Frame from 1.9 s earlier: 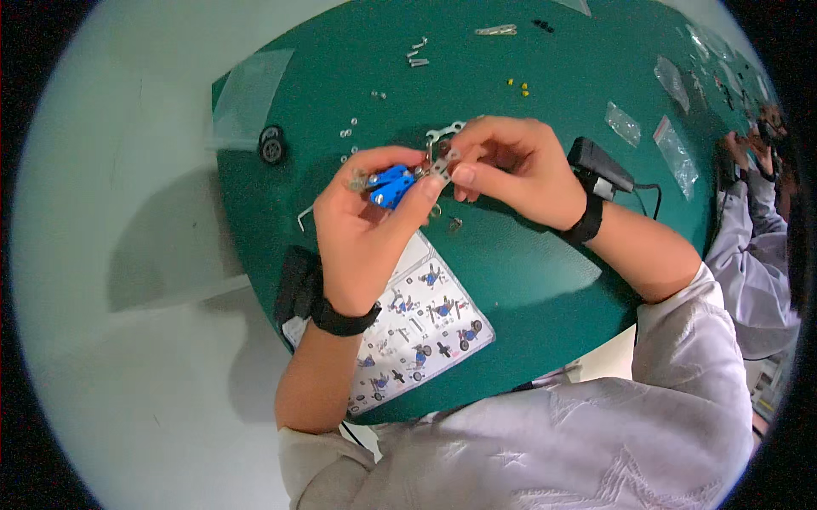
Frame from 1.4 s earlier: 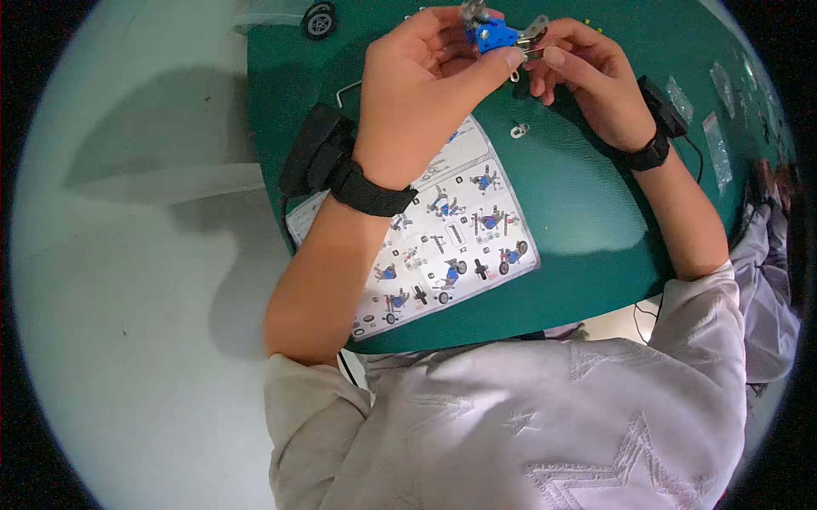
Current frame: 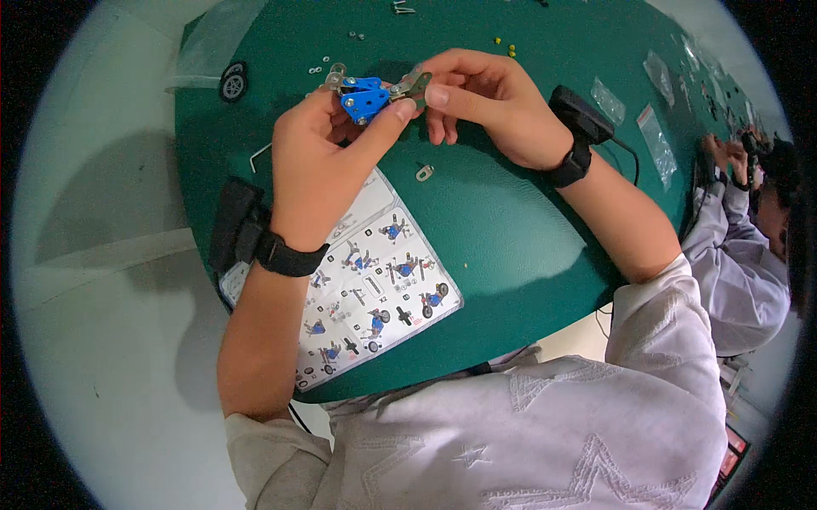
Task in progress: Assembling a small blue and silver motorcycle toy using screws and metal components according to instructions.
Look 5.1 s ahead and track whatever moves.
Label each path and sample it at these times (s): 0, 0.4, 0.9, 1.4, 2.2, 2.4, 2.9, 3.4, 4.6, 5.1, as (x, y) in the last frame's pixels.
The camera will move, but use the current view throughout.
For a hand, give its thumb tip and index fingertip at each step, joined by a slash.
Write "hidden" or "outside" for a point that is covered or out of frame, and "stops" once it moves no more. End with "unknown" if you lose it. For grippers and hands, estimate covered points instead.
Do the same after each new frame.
blue and silver toy motorcycle assembly: (369, 99) (362, 94) (369, 105) (414, 67) (422, 48) (429, 49) (429, 50) (431, 43) (438, 77) (434, 78)
left hand: (400, 113)/(393, 96) (392, 106)/(380, 87) (396, 117)/(386, 94) (337, 90)/(346, 86) (417, 185)/(388, 197) (403, 183)/(378, 195) (378, 228)/(370, 224) (395, 149)/(358, 151) (444, 109)/(405, 92) (442, 114)/(414, 103)
right hand: (433, 95)/(408, 84) (443, 69)/(414, 74) (437, 107)/(418, 90) (469, 64)/(445, 63) (475, 52)/(450, 54) (477, 55)/(455, 57) (478, 58)/(453, 57) (481, 51)/(455, 53) (484, 64)/(462, 60) (482, 68)/(462, 62)

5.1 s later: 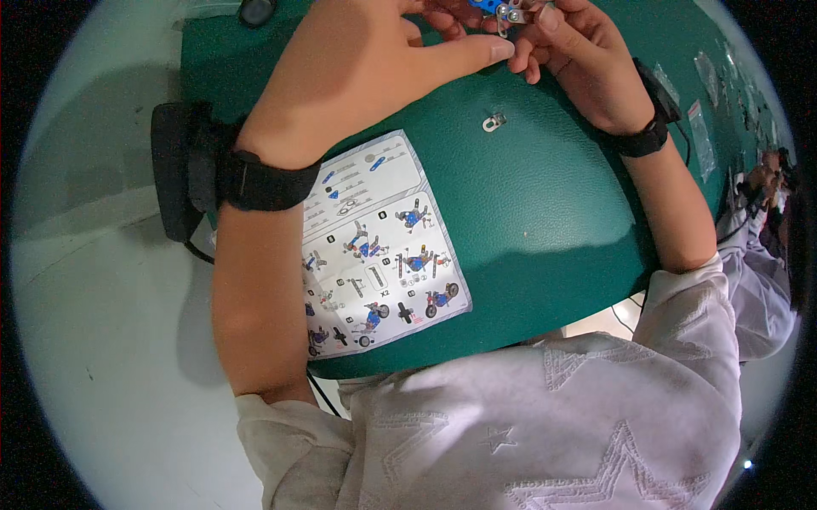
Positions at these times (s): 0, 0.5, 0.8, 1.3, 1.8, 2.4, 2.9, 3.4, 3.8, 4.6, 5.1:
blue and silver toy motorcycle assembly: (493, 6) outside (464, 13) (474, 3) (465, 8) (527, 18) (449, 112) (415, 138) (466, 24) outside outside
left hand: (508, 46)/(467, 29) (482, 63)/(474, 20) (485, 49)/(473, 28) (492, 37)/(486, 27) (500, 12)/(472, 22) outside outside unknown
right hand: (551, 8)/outside (540, 33)/(513, 14) (533, 36)/(505, 20) (549, 25)/(529, 15) (537, 24)/(517, 15) (566, 1)/(539, 3) (512, 78)/(469, 82) (472, 105)/(447, 104) (537, 18)/(484, 22) outside (585, 9)/(538, 1)

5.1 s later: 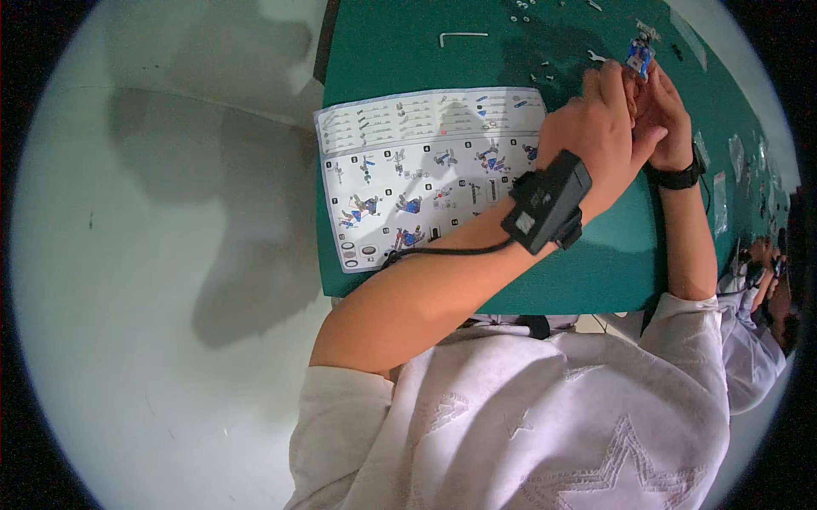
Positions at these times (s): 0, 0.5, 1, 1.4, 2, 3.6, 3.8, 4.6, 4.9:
blue and silver toy motorcycle assembly: (641, 55) (638, 84) (639, 88) (635, 89) (645, 99) (648, 98) (647, 99) (644, 99) (638, 98)
left hand: (658, 134)/(613, 88) (644, 97)/(615, 87) (644, 101)/(617, 93) (641, 101)/(614, 91) (654, 117)/(620, 96) (656, 122)/(629, 91) (655, 123)/(628, 92) (652, 123)/(623, 98) (645, 119)/(619, 96)
right hand: (659, 78)/(629, 62) (657, 96)/(630, 70) (662, 101)/(634, 79) (658, 100)/(634, 80) (657, 110)/(638, 90) (668, 110)/(640, 90) (666, 109)/(639, 87) (666, 114)/(637, 91) (667, 118)/(638, 94)

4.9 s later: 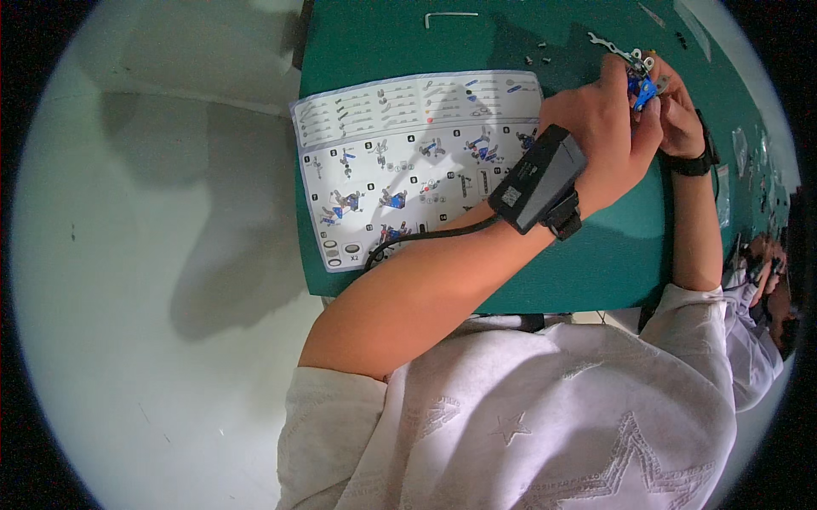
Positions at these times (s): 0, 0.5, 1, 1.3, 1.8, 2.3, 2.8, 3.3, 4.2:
blue and silver toy motorcycle assembly: (642, 87) (609, 79) (588, 59) (572, 59) (581, 59) (573, 58) (583, 52) (590, 68) (593, 65)
small yellow plastic cap: hidden (664, 59) (664, 59) (664, 59) (663, 57) (659, 53) (686, 48) (674, 50) (645, 56)
left hand: (650, 111)/(621, 85) (632, 99)/(627, 95) (601, 71)/(599, 79) (583, 74)/(584, 71) (593, 72)/(590, 70) (585, 71)/(582, 69) (598, 69)/(596, 59) (611, 98)/(596, 68) (609, 86)/(595, 49)
right hand: (673, 110)/(640, 82) (655, 113)/(638, 95) (680, 59)/(674, 58) (664, 63)/(662, 55) (661, 60)/(660, 53) (662, 64)/(660, 55) (682, 63)/(682, 57) (642, 94)/(647, 75) (637, 88)/(647, 69)

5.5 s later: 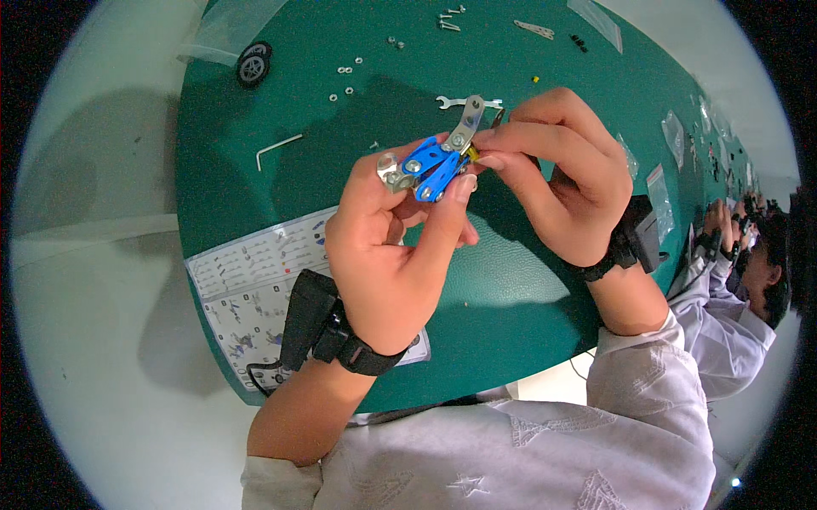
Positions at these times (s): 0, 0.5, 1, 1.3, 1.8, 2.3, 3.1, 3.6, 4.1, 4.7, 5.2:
blue and silver toy motorcycle assembly: (435, 167) (440, 169) (440, 165) (439, 166) (448, 165) (445, 167) (431, 161) (409, 180) (411, 209) (443, 207) (446, 202)
small yellow plastic cap: (472, 153) (473, 159) (475, 152) (477, 153) (476, 154) (475, 156) (474, 165) (410, 219) hidden hidden hidden
small yellow plastic cap: (550, 104) (550, 104) (550, 104) (550, 104) (550, 104) (550, 104) (550, 104) (550, 104) (541, 106) (499, 213) (452, 221)
left hand: (458, 185)/(441, 147) (458, 186)/(445, 146) (457, 186)/(439, 146) (458, 186)/(442, 143) (460, 190)/(437, 145) (460, 188)/(435, 146) (452, 179)/(461, 155) (366, 148)/(426, 209) (385, 142)/(438, 214) (394, 145)/(485, 200) (396, 149)/(473, 192)
right hand: (491, 161)/(487, 137) (487, 174)/(496, 157) (484, 165)/(489, 147) (486, 171)/(492, 150) (490, 168)/(492, 144) (494, 151)/(499, 91) (532, 151)/(497, 112) (557, 104)/(554, 93) (549, 105)/(545, 91) (511, 207)/(501, 189) (477, 224)/(471, 205)

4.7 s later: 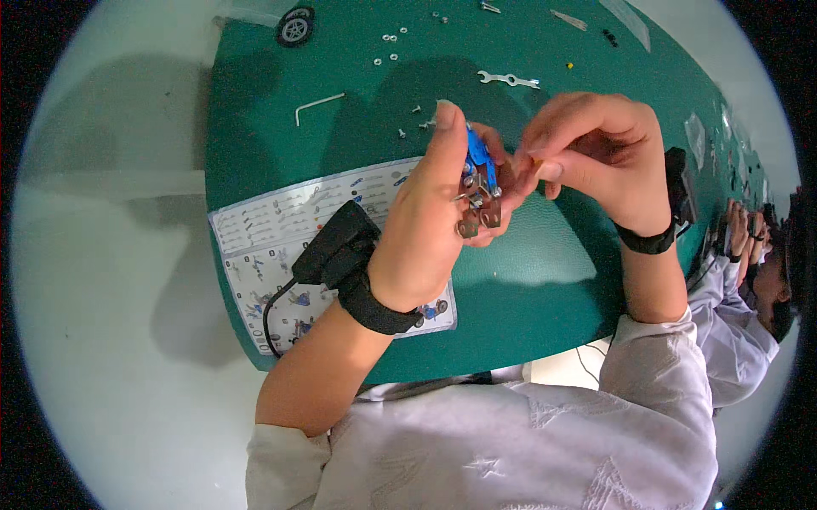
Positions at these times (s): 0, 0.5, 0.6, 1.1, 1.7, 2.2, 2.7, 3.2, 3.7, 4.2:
blue and silver toy motorcycle assembly: (480, 166) (482, 162) (477, 163) (471, 159) (475, 162) (466, 150) (476, 168) (484, 174) (469, 161) (473, 116)
small yellow plastic cap: (537, 164) (492, 171) (486, 177) (484, 179) (490, 184) (493, 188) (497, 198) (490, 201) (483, 173) (515, 140)
left hand: (438, 103)/(519, 163) (439, 107)/(507, 158) (435, 109)/(498, 154) (420, 110)/(497, 143) (431, 138)/(489, 146) (463, 152)/(488, 148) (426, 115)/(499, 159) (458, 122)/(502, 160) (437, 126)/(482, 126) (464, 123)/(437, 76)
right hand: (544, 169)/(536, 151) (512, 185)/(507, 165) (503, 193)/(506, 174) (504, 182)/(499, 163) (511, 196)/(514, 173) (508, 193)/(505, 174) (507, 210)/(517, 187) (504, 216)/(508, 188) (490, 180)/(496, 168) (518, 160)/(530, 140)

